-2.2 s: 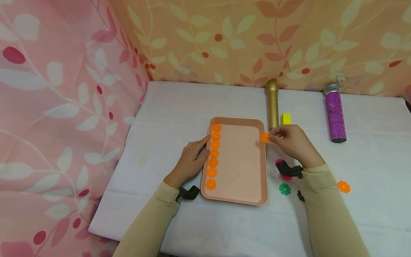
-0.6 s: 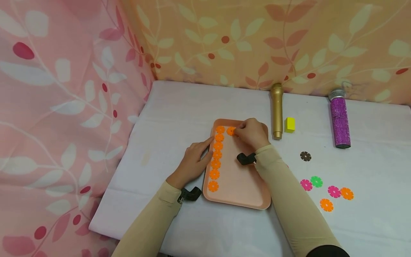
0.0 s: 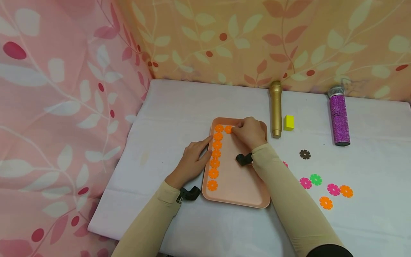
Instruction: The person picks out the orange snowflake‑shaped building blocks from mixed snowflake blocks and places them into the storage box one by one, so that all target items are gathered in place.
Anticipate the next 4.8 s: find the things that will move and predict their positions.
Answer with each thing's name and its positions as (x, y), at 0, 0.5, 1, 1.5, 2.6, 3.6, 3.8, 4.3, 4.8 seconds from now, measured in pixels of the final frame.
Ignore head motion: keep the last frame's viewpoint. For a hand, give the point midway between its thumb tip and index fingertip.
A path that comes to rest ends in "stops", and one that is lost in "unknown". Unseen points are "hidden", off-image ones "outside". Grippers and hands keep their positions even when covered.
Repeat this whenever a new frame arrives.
orange snowflake block: (326, 203) (326, 203) (326, 203) (326, 203) (326, 203) (326, 203) (327, 202) (325, 199) (311, 191)
right hand: (238, 133) (238, 133) (239, 132) (238, 135) (273, 154) (317, 196) (323, 201) (323, 199) (315, 190)

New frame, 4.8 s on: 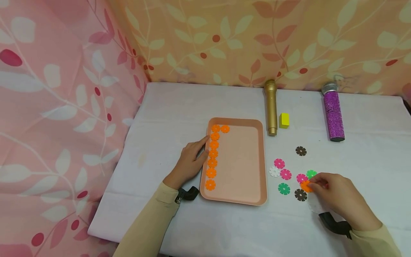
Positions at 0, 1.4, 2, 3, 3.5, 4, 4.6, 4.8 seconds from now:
orange snowflake block: (307, 186) (258, 147) (239, 136) (225, 138) stops
right hand: (311, 186) (262, 148) (242, 135) (228, 138) (229, 139) (231, 139) (244, 140) (251, 142)

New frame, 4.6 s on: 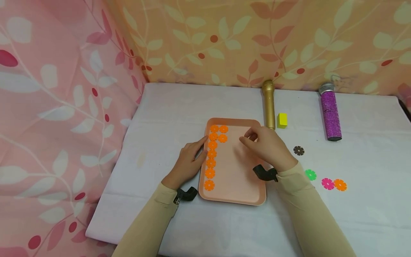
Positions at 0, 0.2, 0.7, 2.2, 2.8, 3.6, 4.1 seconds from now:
orange snowflake block: (340, 185) (340, 185) (340, 185) (337, 182) (325, 171) (283, 149) (263, 139)
right hand: (243, 140) (249, 142) (276, 150) (341, 184) (334, 171) (288, 147) (267, 137)

